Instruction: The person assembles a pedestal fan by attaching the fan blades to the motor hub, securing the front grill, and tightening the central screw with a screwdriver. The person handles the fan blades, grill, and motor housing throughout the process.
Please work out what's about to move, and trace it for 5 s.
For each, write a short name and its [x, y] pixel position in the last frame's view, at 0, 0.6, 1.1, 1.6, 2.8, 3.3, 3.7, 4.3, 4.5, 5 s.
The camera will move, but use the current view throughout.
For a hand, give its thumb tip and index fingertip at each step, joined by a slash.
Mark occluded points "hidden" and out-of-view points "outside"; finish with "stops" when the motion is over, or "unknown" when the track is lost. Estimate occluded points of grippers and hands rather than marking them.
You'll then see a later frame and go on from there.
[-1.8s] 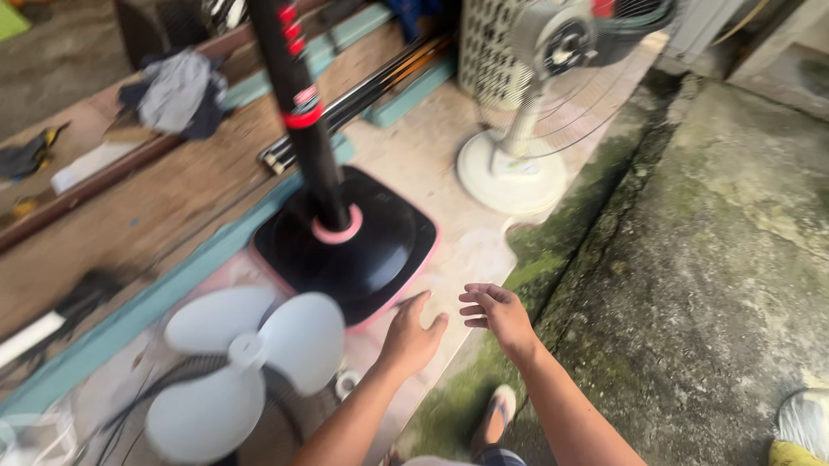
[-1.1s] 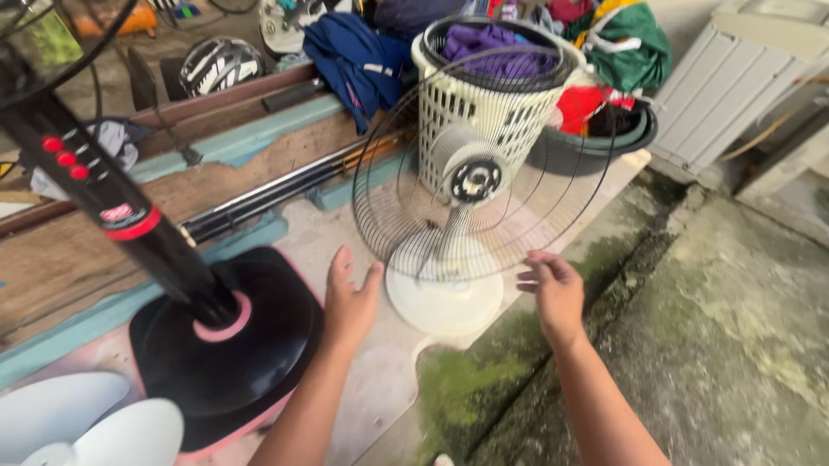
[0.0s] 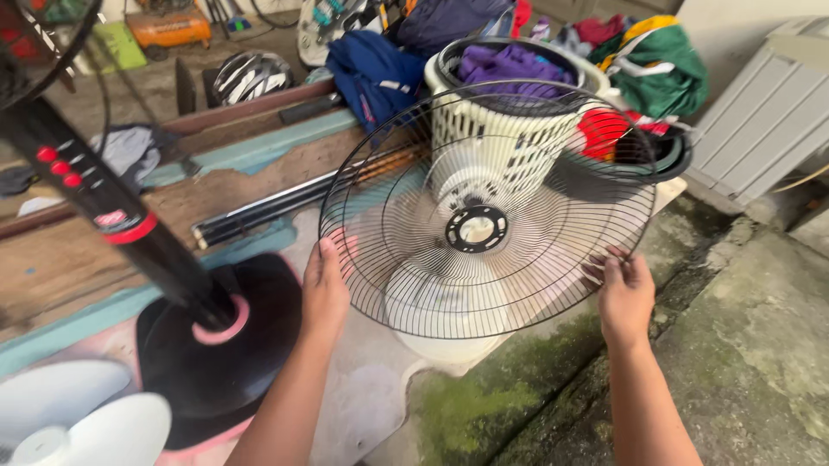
black wire rear fan grill with open hub: [477, 229] [393, 323] [234, 465] outside outside outside outside outside outside outside
left hand: [324, 242]/[345, 231] [206, 332]/[242, 317] outside/[49, 460] outside unknown
right hand: [611, 261]/[608, 252] [533, 368]/[532, 361] outside outside outside outside outside outside outside outside

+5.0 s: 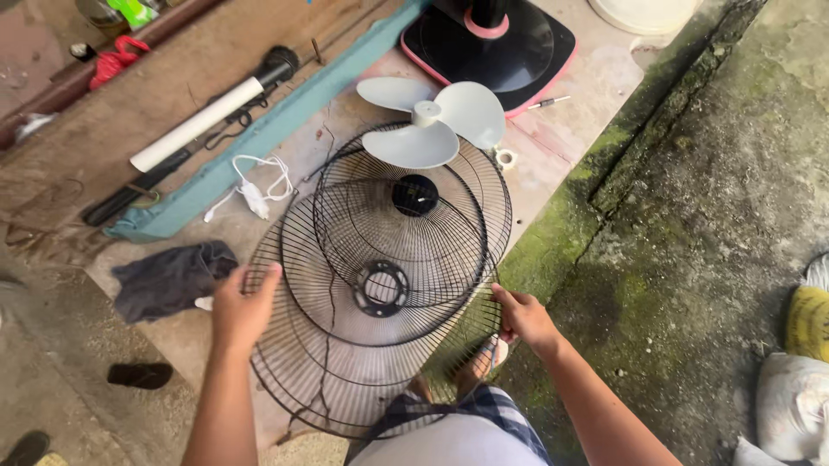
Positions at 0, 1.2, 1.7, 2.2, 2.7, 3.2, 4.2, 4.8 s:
black wire rear fan grill with open hub: [380, 289] [391, 238] [391, 233] [391, 229] [386, 232] [393, 208] [393, 208] hidden
left hand: [276, 270]/[254, 269] [314, 215]/[295, 212] [315, 206]/[284, 199] [393, 233]/[351, 204] [397, 244]/[357, 214] [496, 228]/[460, 192] [703, 143]/[672, 109] outside
right hand: [496, 286]/[492, 304] [489, 229]/[505, 247] [487, 229]/[505, 249] [474, 240]/[511, 237] [474, 248]/[513, 241] [539, 241]/[563, 236] [755, 168]/[759, 171] outside/[796, 3]

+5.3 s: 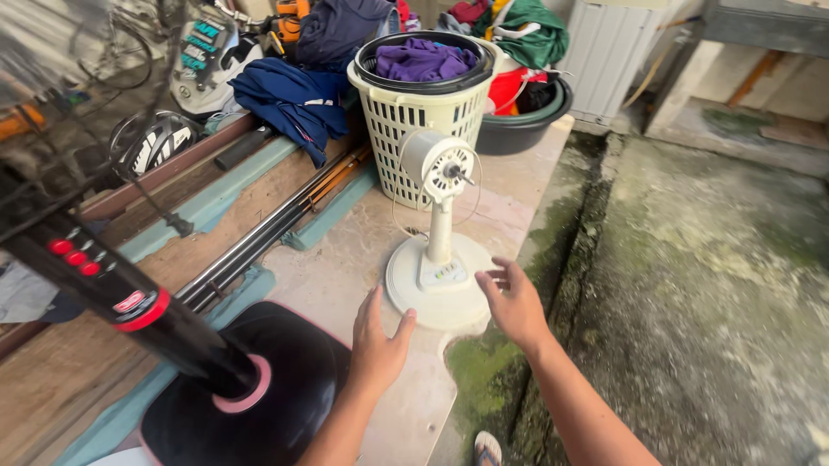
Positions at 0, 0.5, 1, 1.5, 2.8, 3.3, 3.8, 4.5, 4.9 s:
white fan stand with motor housing: [442, 220] [442, 220] [442, 220] [442, 220] [442, 220] [424, 232] [419, 237] [399, 260] [402, 246]
thin white fan power cord: [475, 201] [405, 176] [400, 165] [396, 152] [394, 128] [343, 237] stops
left hand: [411, 316]/[378, 288] [429, 208]/[407, 194] [422, 183]/[418, 183] [386, 171]/[377, 167] [379, 146]/[371, 148] [419, 172]/[389, 162] [422, 181]/[394, 169] [387, 237]/[352, 231] [357, 413]/[341, 411]
right hand: [479, 276]/[496, 261] [455, 184]/[464, 199] [470, 176]/[474, 158] [456, 169]/[453, 149] [431, 133]/[432, 143] [447, 142]/[430, 154] [439, 142]/[419, 158] [430, 177]/[405, 192] [421, 303]/[408, 311]

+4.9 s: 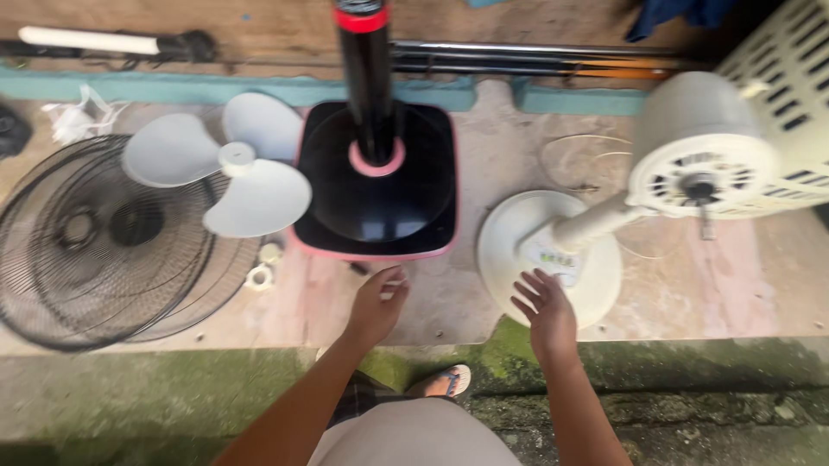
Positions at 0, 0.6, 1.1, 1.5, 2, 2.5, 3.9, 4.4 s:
white fan stand with motor housing: [615, 214] [615, 214] [615, 214] [615, 214] [615, 214] [597, 216] [607, 213] [614, 210]
small black-grip screwdriver: [359, 269] [329, 276] [351, 287] [497, 337] [711, 276] [766, 209] stops
left hand: [408, 284]/[403, 267] [263, 302]/[267, 289] [348, 313]/[357, 313] [467, 300]/[471, 305] [678, 225]/[677, 225] [713, 112]/[693, 74] [718, 111]/[686, 65] [716, 111]/[686, 66]
right hand: [551, 280]/[533, 271] [344, 287]/[351, 272] [379, 294]/[373, 292] [517, 339]/[510, 323] [666, 303]/[648, 287] [719, 227]/[715, 229] [756, 220]/[712, 215] [748, 223]/[707, 215]

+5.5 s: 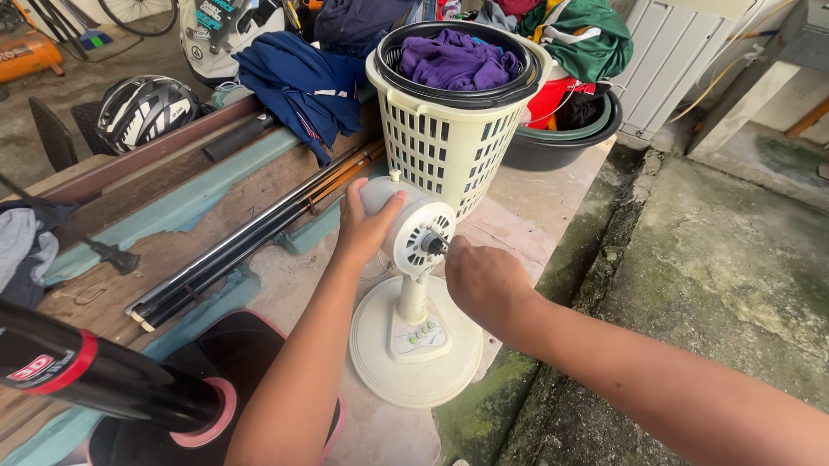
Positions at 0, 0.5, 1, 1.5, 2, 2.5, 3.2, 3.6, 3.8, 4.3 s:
white fan stand with motor housing: [413, 285] [423, 288] [439, 305] [447, 308] [424, 282] [409, 277] [404, 276] [406, 276] [409, 278] [437, 278]
small black-grip screwdriver: [448, 246] [461, 247] [467, 246] [473, 260] [474, 256] [466, 253] [466, 249] [470, 252] [466, 257] [468, 264]
left hand: [403, 196]/[363, 178] [410, 198]/[368, 179] [400, 249]/[388, 251] [460, 247]/[466, 264] [454, 236]/[463, 241] [450, 232]/[456, 241] [451, 230]/[451, 245] [449, 234]/[455, 246] [449, 237]/[451, 248] [449, 242]/[446, 262]
right hand: [463, 270]/[472, 258] [459, 251]/[467, 256] [470, 248]/[472, 250] [478, 265]/[482, 257] [499, 271]/[513, 284] [485, 271]/[502, 283] [497, 267]/[503, 280] [500, 269]/[509, 292] [496, 276]/[497, 301] [496, 282]/[496, 304]

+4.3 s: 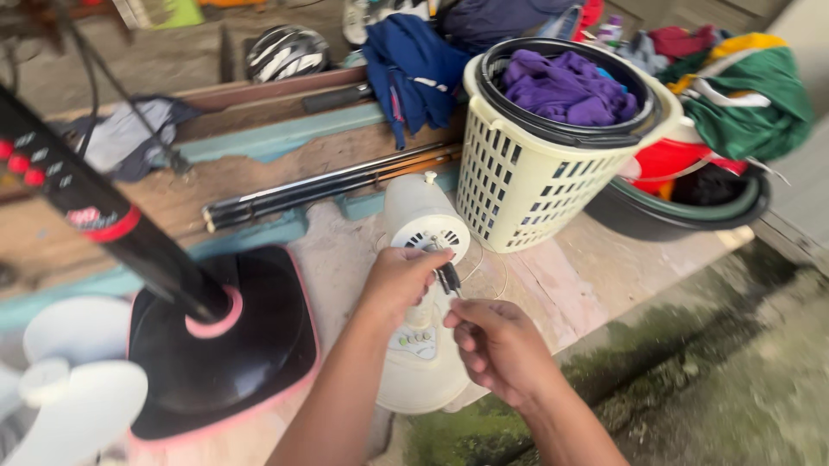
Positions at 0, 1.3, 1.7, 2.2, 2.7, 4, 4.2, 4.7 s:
small black-grip screwdriver: [449, 277] [455, 292] [444, 289] [447, 292] [472, 286] [488, 297] [460, 345] [340, 396]
left hand: [445, 251]/[437, 269] [448, 256]/[449, 274] [442, 259]/[436, 279] [443, 255]/[438, 274] [453, 244]/[442, 260] [438, 254]/[434, 267] [384, 316]/[390, 326] outside
right hand: [461, 303]/[453, 323] [458, 272]/[452, 289] [450, 277]/[441, 288] [450, 275]/[448, 279] [461, 271]/[472, 265] [481, 307]/[490, 290] [456, 355]/[455, 336] [334, 401]/[329, 392]

